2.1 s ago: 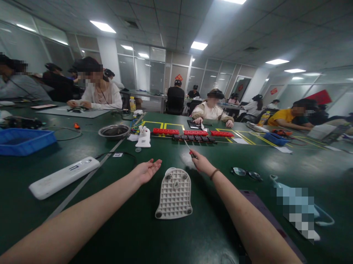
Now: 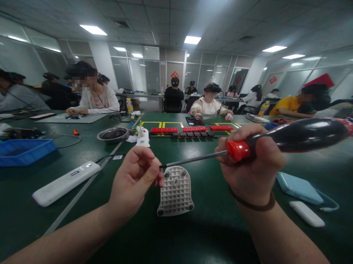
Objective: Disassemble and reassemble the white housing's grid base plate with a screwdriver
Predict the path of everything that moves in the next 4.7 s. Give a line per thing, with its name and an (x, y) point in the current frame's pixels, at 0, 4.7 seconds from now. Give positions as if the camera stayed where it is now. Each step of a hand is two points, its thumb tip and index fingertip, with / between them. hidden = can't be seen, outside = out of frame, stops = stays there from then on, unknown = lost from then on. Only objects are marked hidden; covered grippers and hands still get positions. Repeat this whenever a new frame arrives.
white clip housing with grid base: (175, 192) (183, 193)
red and black screwdriver: (265, 144) (228, 170)
left hand: (158, 163)/(152, 159) (171, 170)/(195, 188)
right hand: (257, 135)/(240, 141) (190, 166)/(197, 168)

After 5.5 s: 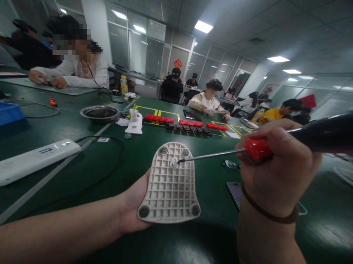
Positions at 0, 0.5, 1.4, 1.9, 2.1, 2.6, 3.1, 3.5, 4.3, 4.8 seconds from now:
white clip housing with grid base: (170, 185) (171, 188) (172, 188) (171, 184) (169, 179) (177, 189) (171, 201) (164, 205) (159, 199) (157, 196)
red and black screwdriver: (281, 144) (266, 168) (235, 151) (235, 143) (262, 135) (179, 156) (176, 163) (180, 164) (178, 159) (178, 159)
white two-pronged hinge piece: hidden hidden hidden hidden hidden (170, 157) (170, 177) (161, 178) (176, 161) (195, 147)
left hand: (167, 162)/(190, 182) (170, 165)/(191, 186) (168, 161)/(189, 183) (166, 162)/(186, 179) (165, 159)/(185, 173) (172, 184)/(175, 170) (162, 198)/(179, 179) (160, 193)/(166, 175) unknown
right hand: (266, 130)/(259, 140) (245, 147)/(241, 156) (199, 151)/(204, 155) (208, 138)/(213, 150) (258, 119)/(247, 129) (179, 154)/(176, 146) (178, 157)/(170, 153) (184, 157)/(175, 154) (172, 136)/(171, 154) (193, 147)/(195, 146)

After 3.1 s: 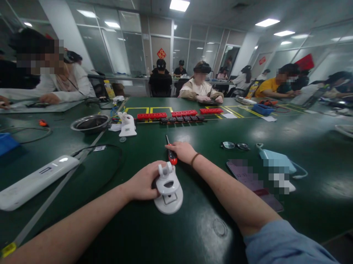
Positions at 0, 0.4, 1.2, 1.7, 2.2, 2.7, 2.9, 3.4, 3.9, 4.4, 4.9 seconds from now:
white clip housing with grid base: (168, 191) (159, 193) (160, 189) (161, 186) (149, 181) (158, 150) (146, 160) (148, 154) (157, 152) (149, 199) (153, 202)
red and black screwdriver: (172, 155) (175, 156) (185, 161) stops
white two-pronged hinge piece: (165, 170) (156, 173) (161, 154) (188, 137) (197, 152) stops
round metal washer: hidden hidden hidden hidden hidden hidden hidden (143, 181) (131, 172) (118, 164) (126, 172)
left hand: (162, 190)/(174, 170) (158, 187)/(162, 169) unknown
right hand: (173, 150)/(166, 147) (179, 148)/(170, 147) (155, 131)/(159, 149) (186, 137)/(188, 136) (150, 147)/(145, 155) (166, 129)/(163, 129) (151, 140)/(151, 136) (157, 135)/(157, 131) (166, 134)/(163, 132) (144, 174)/(140, 176) (191, 147)/(196, 144)

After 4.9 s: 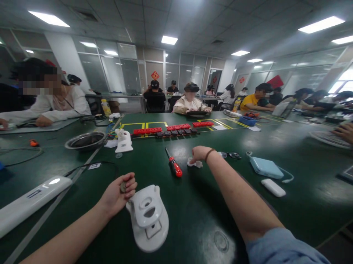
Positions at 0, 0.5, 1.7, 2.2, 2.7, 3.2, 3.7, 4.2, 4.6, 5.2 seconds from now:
white clip housing with grid base: (148, 216) (148, 216) (148, 216) (148, 216) (148, 216) (148, 216) (152, 214) (145, 186) (143, 183) (143, 186)
white two-pronged hinge piece: (195, 163) (162, 168) (147, 194) (147, 194) (147, 194) (147, 194) (148, 194) (142, 160) (142, 160) (140, 162)
round metal washer: (123, 187) hidden (122, 178) (119, 214) (124, 210) (135, 190) (151, 159) (155, 157) (142, 174) hidden
left hand: (132, 177)/(130, 177) (144, 170)/(141, 175) (129, 171)/(129, 166) unknown
right hand: (186, 158)/(190, 155) (159, 170)/(154, 165) (142, 167)/(141, 174) (117, 213)/(131, 194) (116, 224)/(134, 214) (127, 199)/(141, 195) (147, 164)/(153, 167) (158, 157)/(157, 160) (145, 175)/(146, 176) (147, 177)/(142, 159)

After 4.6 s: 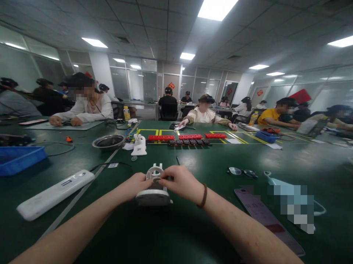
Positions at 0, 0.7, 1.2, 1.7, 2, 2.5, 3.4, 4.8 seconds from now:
white clip housing with grid base: (154, 189) (156, 192) (158, 198) (164, 207) stops
red and black screwdriver: (178, 161) (178, 161) (178, 161) (178, 161) (183, 165) (255, 107) (270, 187) (245, 174)
left hand: (155, 181)/(152, 189) (157, 189)/(152, 195) (157, 194)/(152, 201) unknown
right hand: (159, 182)/(159, 183) (160, 184)/(158, 166) (163, 192)/(158, 174) (175, 175)/(174, 171) (182, 172)/(181, 166) (242, 133)/(242, 125) unknown

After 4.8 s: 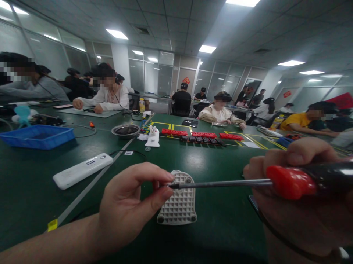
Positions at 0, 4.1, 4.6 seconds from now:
white clip housing with grid base: (178, 199) (166, 178) (166, 177)
left hand: (164, 189)/(170, 179) (156, 170)/(173, 174) (157, 170)/(174, 173)

